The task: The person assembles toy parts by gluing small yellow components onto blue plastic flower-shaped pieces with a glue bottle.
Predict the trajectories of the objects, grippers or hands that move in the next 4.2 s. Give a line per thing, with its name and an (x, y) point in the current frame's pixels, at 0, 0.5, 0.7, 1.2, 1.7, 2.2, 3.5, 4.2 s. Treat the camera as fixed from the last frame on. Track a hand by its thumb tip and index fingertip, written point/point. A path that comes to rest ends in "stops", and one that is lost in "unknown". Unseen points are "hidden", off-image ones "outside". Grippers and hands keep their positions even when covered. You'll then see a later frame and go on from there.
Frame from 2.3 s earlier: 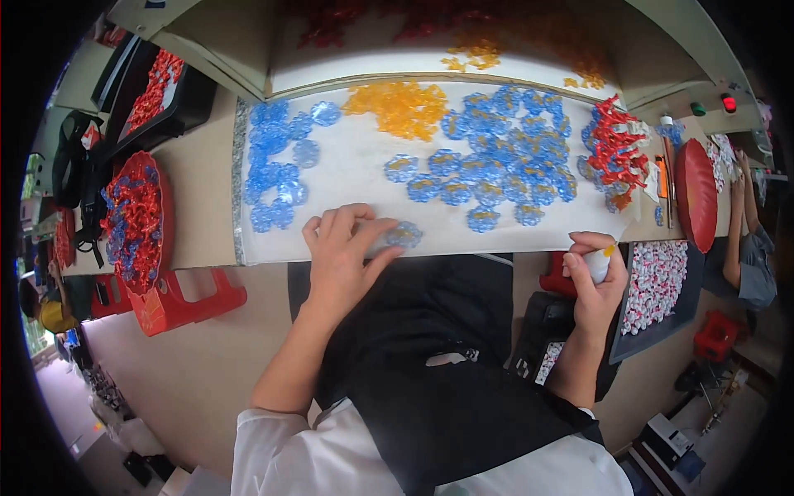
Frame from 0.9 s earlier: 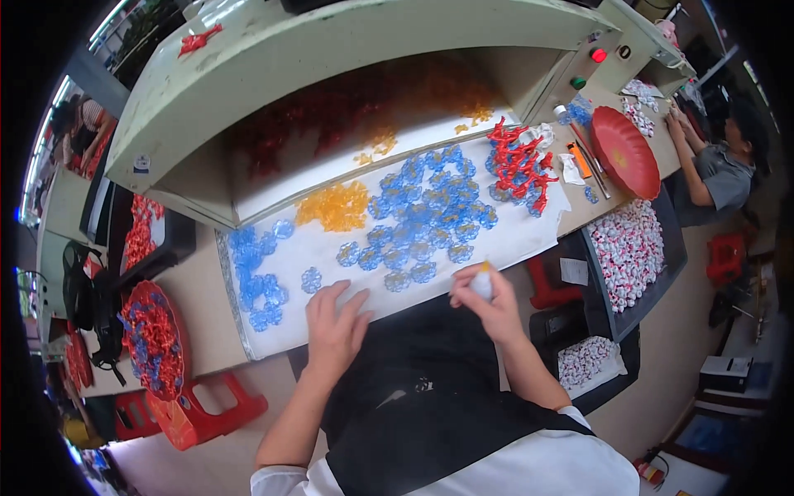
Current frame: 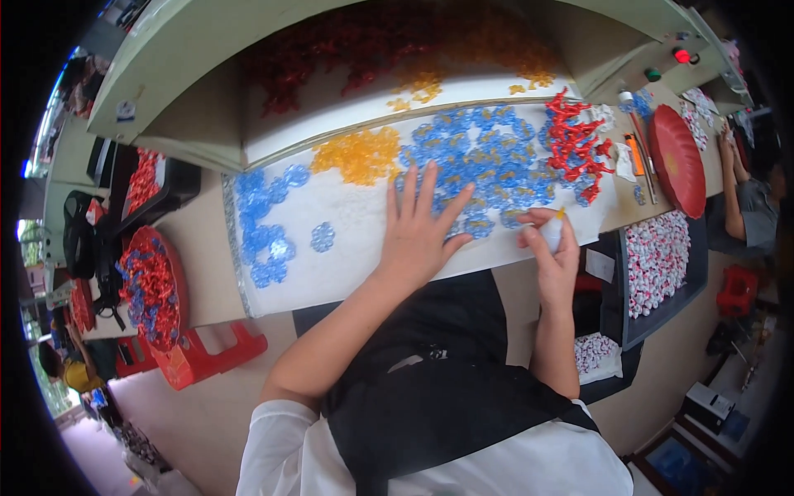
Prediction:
white glue bottle with yellow nozzle: (552, 231) (412, 250) (417, 244) (393, 248) (391, 247) (429, 242) (424, 215) (408, 236)
blue plastic flower piece: (323, 237) (336, 237) (349, 239) (352, 240) (358, 239) (365, 239) (364, 240) hidden
small yellow plastic component: hidden hidden hidden hidden hidden hidden (350, 171) (376, 239)
left hand: (465, 238)/(471, 188) (351, 253)/(334, 221) (354, 257)/(339, 231) (353, 254)/(339, 236) unknown
right hand: (528, 232)/(532, 212) (410, 265)/(402, 230) (407, 260)/(411, 227) (379, 264)/(392, 240) (377, 260)/(389, 238) (411, 259)/(433, 235) (396, 223)/(410, 204) (371, 249)/(371, 230)

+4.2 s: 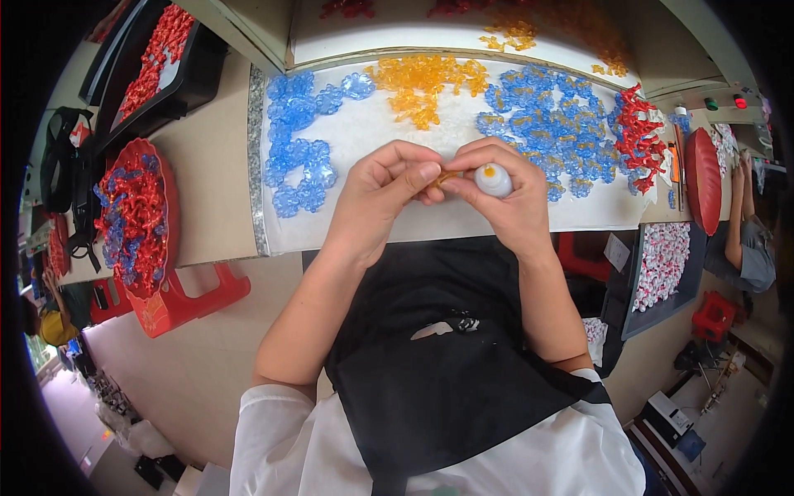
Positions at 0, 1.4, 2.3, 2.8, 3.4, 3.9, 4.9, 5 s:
white glue bottle with yellow nozzle: (493, 179) (448, 159) (426, 160) (583, 186) (485, 202) (480, 197) (465, 207) (464, 208)
blue plastic flower piece: hidden (422, 178) (415, 176) (474, 158) stops
blue plastic flower piece: (357, 86) (357, 86) (357, 86) (357, 86) (353, 81) (406, 191) hidden hidden
small yellow plastic component: (443, 177) hidden hidden (474, 157) stops
pile of yellow plastic components: (424, 83) (424, 83) (424, 83) (436, 72) (402, 106) stops
left hand: (434, 172)/(441, 156) (421, 192)/(413, 167) (412, 191)/(406, 165) (466, 112)/(469, 87) (368, 87)/(367, 70) (399, 215)/(401, 199) unknown
right hand: (444, 187)/(449, 164) (429, 171)/(439, 161) (420, 170)/(430, 157) (544, 178)/(552, 168) (464, 215)/(472, 183) (471, 218)/(473, 184) (443, 219)/(465, 195) (442, 219)/(464, 195)

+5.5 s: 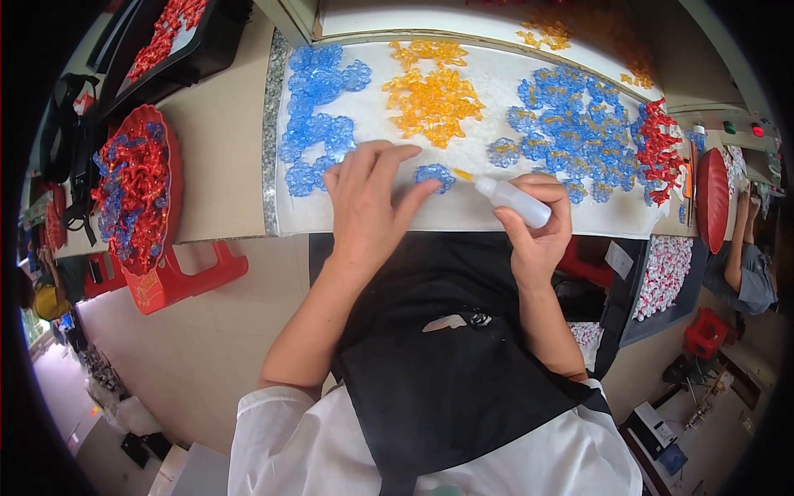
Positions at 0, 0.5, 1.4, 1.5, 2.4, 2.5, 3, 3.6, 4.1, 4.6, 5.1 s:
white glue bottle with yellow nozzle: (515, 201) (538, 196) (484, 172) (473, 164) (454, 156) (452, 156) (573, 175) (508, 206) (515, 194) (507, 201) (488, 201)
blue plastic flower piece: (434, 177) (430, 177) (431, 175) (433, 175) (431, 176) (430, 175) (477, 193) hidden hidden hidden hidden
blue plastic flower piece: hidden hidden (339, 147) (339, 147) (339, 147) (339, 147) (339, 147) (342, 155) (421, 175) (426, 169) (429, 176)
small yellow plastic component: hidden (461, 99) (442, 176) (438, 173) (462, 185) (464, 186) (477, 192) hidden hidden hidden hidden
left hand: (430, 185)/(419, 153) (456, 115)/(460, 99) (425, 191)/(418, 160) (431, 194)/(423, 163) (431, 192)/(425, 164) (431, 191)/(424, 163) (462, 207)/(464, 176) (343, 162)/(339, 142) (409, 189)/(405, 161) (425, 192)/(421, 153) (423, 195)/(428, 161)
right hand: (486, 211)/(517, 190) (513, 205)/(538, 180) (453, 180)/(457, 177) (450, 173)/(457, 170) (439, 169)/(452, 157) (439, 169)/(452, 159) (530, 166)/(545, 149) (480, 217)/(486, 185) (503, 210)/(509, 172) (493, 216)/(508, 184) (464, 212)/(487, 188)

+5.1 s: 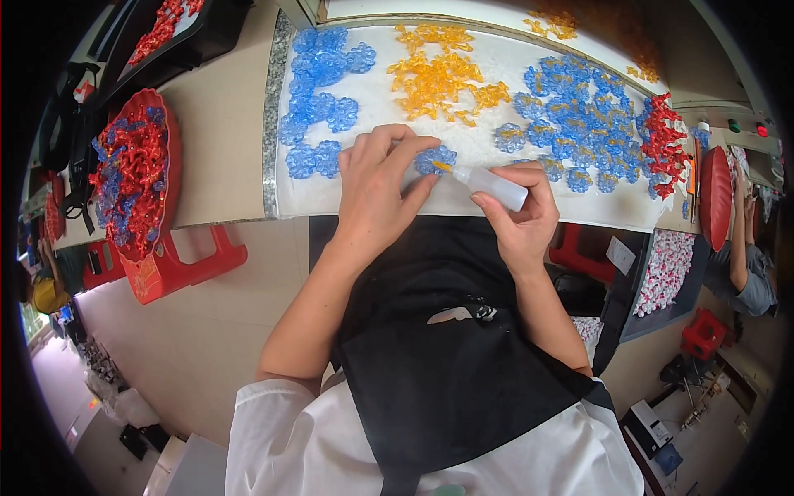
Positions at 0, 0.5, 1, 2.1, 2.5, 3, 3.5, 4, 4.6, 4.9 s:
white glue bottle with yellow nozzle: (494, 187) (491, 187) (537, 190) (490, 181) (472, 150) (461, 147) (452, 151) (450, 144) stops
small yellow plastic component: hidden hidden (463, 119) (441, 184) (440, 160) hidden hidden hidden hidden hidden
right hand: (469, 198)/(493, 174) (466, 197)/(490, 177) (509, 199)/(546, 180) (449, 188)/(455, 179) (447, 161)/(453, 156) (442, 160)/(452, 151) stops

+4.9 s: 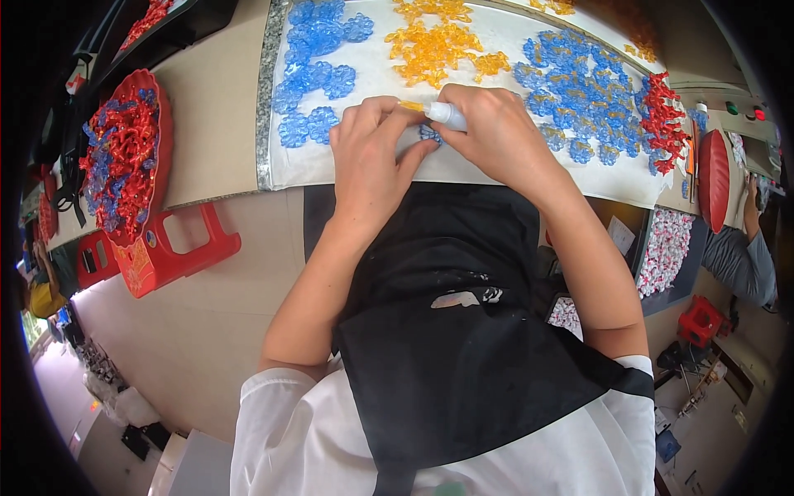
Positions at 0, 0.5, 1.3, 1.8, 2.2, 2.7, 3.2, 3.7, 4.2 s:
white glue bottle with yellow nozzle: (445, 114) (444, 113) (624, 191) (553, 190) (518, 165) (478, 157) (484, 148) (488, 150) (490, 147)
blue plastic flower piece: (431, 134) (429, 134) (505, 133) (514, 118) (514, 118) hidden hidden hidden hidden
blue plastic flower piece: (323, 124) (323, 124) (323, 124) (323, 124) (313, 124) (402, 144) (411, 141) (409, 145) (425, 136)
small yellow plastic component: hidden hidden (505, 132) (514, 117) (514, 117) hidden hidden hidden hidden
pile of yellow plastic components: (438, 42) (438, 42) (438, 42) (431, 32) (422, 40) stops
left hand: (425, 145)/(419, 120) (428, 147)/(415, 121) (488, 143)/(496, 117) (470, 86)/(481, 68) (309, 126)/(300, 103) (404, 152)/(394, 121) unknown
right hand: (439, 128)/(448, 116) (439, 126)/(448, 114) (588, 177)/(591, 165) (522, 186)/(527, 174) (493, 176)/(501, 143) (465, 173)/(472, 140) (469, 162)/(469, 133) (474, 162)/(472, 136) (476, 163)/(472, 134)

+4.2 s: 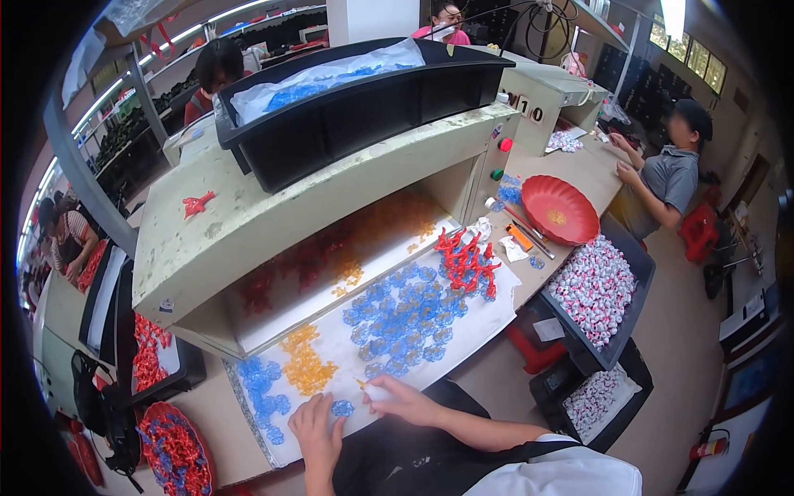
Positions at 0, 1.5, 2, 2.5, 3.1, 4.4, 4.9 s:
white glue bottle with yellow nozzle: (377, 392) (378, 396) (379, 398) (389, 380) (392, 390) (371, 385) (353, 390)
right hand: (373, 406)/(364, 391) (372, 408)/(373, 391) (372, 411)/(374, 393) (382, 397)/(386, 376) (383, 401)/(381, 381) (357, 400)/(360, 395) (348, 403)/(352, 393)

